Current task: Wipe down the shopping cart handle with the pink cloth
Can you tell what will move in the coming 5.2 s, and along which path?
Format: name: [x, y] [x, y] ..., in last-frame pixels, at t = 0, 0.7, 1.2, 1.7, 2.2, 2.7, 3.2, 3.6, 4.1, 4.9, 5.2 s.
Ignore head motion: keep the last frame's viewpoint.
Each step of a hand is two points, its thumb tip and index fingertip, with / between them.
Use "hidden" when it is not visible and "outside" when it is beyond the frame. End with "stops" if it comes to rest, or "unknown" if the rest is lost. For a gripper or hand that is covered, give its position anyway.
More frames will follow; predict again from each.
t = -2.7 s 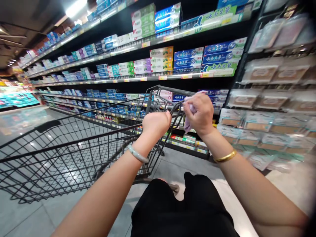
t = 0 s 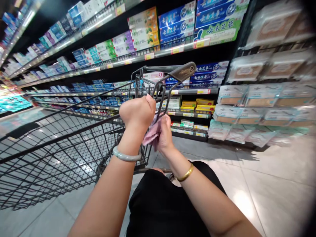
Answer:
pink cloth: [157, 136] [161, 133] [160, 138] [160, 138] [160, 132] [163, 129] [154, 117] [164, 114] [168, 116] [157, 122] [148, 131]
left hand: [147, 96]/[144, 105] [145, 96]/[142, 105] [146, 96]/[143, 105] [146, 96]/[143, 105] [148, 95]/[144, 105] [125, 108]/[123, 117] [130, 106]/[128, 115] stops

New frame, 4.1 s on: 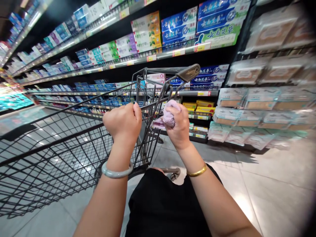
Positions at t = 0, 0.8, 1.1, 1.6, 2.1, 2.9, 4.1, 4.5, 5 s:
pink cloth: [168, 116] [157, 122] [149, 130] [148, 131] [147, 131] [148, 130] [157, 118] [160, 117] [157, 122]
right hand: [163, 119]/[164, 110] [157, 125]/[153, 119] [150, 133]/[146, 129] [150, 132]/[145, 128] [149, 132]/[143, 127] [147, 133]/[142, 129] [152, 123]/[147, 118] [154, 123]/[154, 112] [154, 127]/[152, 119]

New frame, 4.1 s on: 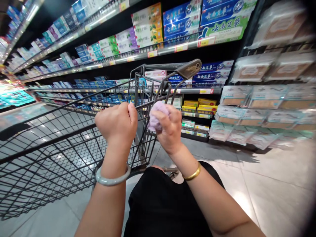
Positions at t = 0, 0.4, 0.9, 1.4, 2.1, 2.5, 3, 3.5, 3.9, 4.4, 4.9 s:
pink cloth: [157, 116] [160, 116] [157, 121] [151, 125] [149, 125] [147, 124] [161, 111] [170, 105] [162, 111] [167, 113] [165, 115]
right hand: [152, 122]/[147, 116] [154, 121]/[153, 110] [154, 125]/[152, 118] [151, 128]/[147, 123] [147, 130]/[145, 125] [147, 128]/[143, 123] [156, 116]/[162, 100] [165, 109]/[171, 96] [158, 114]/[161, 103] [162, 116]/[164, 106] [161, 119]/[163, 109]

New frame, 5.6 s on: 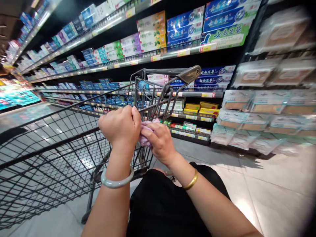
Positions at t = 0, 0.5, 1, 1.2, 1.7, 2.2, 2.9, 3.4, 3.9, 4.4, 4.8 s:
pink cloth: [146, 133] [152, 126] [159, 119] [153, 124] [157, 125] [152, 129] [158, 125] [158, 125] [149, 133] [151, 137] [147, 141]
black wire shopping cart: [91, 145] [92, 146] [91, 146] [92, 146] [93, 146] [92, 146] [91, 147] [89, 148] [88, 144] [76, 153] [67, 165]
left hand: [133, 108]/[131, 117] [134, 108]/[132, 117] [134, 108]/[133, 117] [134, 109]/[133, 117] [133, 108]/[132, 117] [133, 109]/[131, 118] [134, 110]/[131, 118] [133, 109]/[131, 118] [134, 109]/[132, 117] [129, 111]/[129, 120] [106, 120]/[109, 132]
right hand: [149, 134]/[143, 128] [155, 128]/[151, 121] [158, 123]/[157, 113] [155, 126]/[153, 117] [158, 127]/[157, 118] [154, 131]/[151, 123] [157, 129]/[154, 120] [158, 129]/[155, 121] [148, 138]/[143, 132] [151, 141]/[144, 135] [147, 146]/[141, 142]

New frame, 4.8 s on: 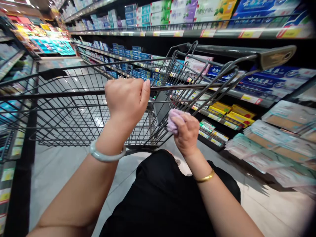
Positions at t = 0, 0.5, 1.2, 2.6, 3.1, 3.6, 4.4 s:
pink cloth: [174, 121] [173, 122] [159, 126] [219, 97] [219, 96] [203, 97] [230, 103]
black wire shopping cart: [106, 112] [110, 110] [108, 111] [133, 104] [133, 103] [135, 107] [145, 109]
left hand: [150, 82]/[144, 97] [149, 81]/[145, 94] [151, 81]/[149, 94] [181, 83]/[174, 95] [189, 83]/[178, 91] [187, 85]/[172, 96] [209, 86]/[194, 96]
right hand: [171, 126]/[169, 119] [170, 128]/[167, 122] [158, 130]/[153, 124] [206, 100]/[222, 83] [209, 100]/[225, 85] [205, 100]/[216, 86] [221, 103]/[239, 95]

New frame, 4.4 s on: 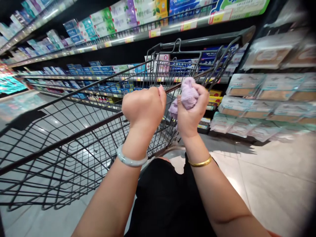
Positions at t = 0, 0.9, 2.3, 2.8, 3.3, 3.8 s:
pink cloth: [187, 95] [182, 99] [174, 108] [171, 112] [176, 113] [179, 111]
black wire shopping cart: [106, 132] [110, 128] [110, 128] [109, 127] [107, 126] [105, 125]
left hand: [162, 87]/[156, 99] [165, 85]/[158, 96] [164, 86]/[157, 97] [161, 89]/[153, 97] [157, 90]/[150, 98] [154, 91]/[149, 98]
right hand: [180, 99]/[191, 86] [177, 102]/[186, 91] [173, 111]/[178, 100] [172, 116]/[173, 105] [175, 116]/[176, 107] [177, 116]/[178, 106]

